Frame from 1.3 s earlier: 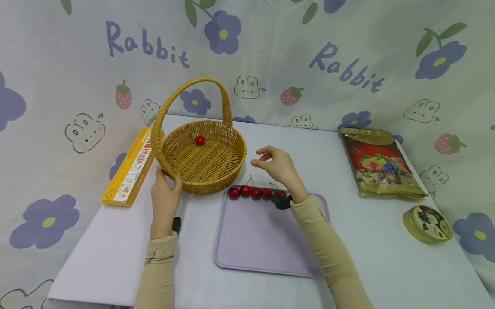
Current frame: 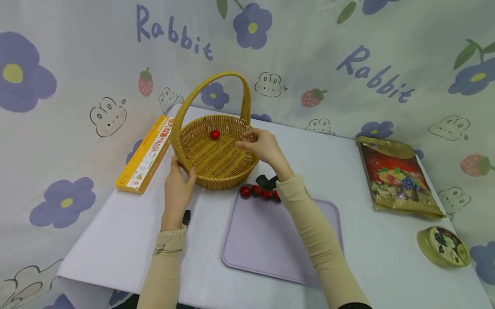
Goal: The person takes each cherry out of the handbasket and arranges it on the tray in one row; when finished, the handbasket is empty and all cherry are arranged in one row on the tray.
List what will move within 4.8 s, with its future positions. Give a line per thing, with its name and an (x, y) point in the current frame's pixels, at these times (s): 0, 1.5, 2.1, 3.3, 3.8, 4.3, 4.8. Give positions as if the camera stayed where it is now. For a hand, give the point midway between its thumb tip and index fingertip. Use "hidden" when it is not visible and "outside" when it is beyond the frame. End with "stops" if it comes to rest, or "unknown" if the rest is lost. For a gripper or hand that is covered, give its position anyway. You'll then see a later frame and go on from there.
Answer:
red cherry: (215, 135) (215, 135) (215, 135) (211, 132) (209, 128) (206, 124) (206, 123)
right hand: (235, 139) (210, 135) (211, 134) (202, 136) (200, 136) (196, 127) (196, 123)

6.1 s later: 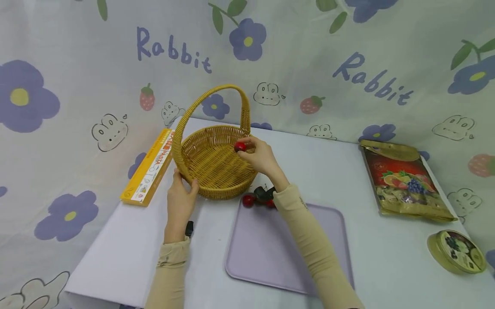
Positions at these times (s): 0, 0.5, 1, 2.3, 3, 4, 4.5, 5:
red cherry: (240, 147) (263, 157) (285, 165) (313, 187) (313, 193) (309, 203) (310, 207) (310, 209)
right hand: (233, 148) (258, 158) (279, 166) (307, 187) (308, 195) (304, 206) (304, 208) (311, 205)

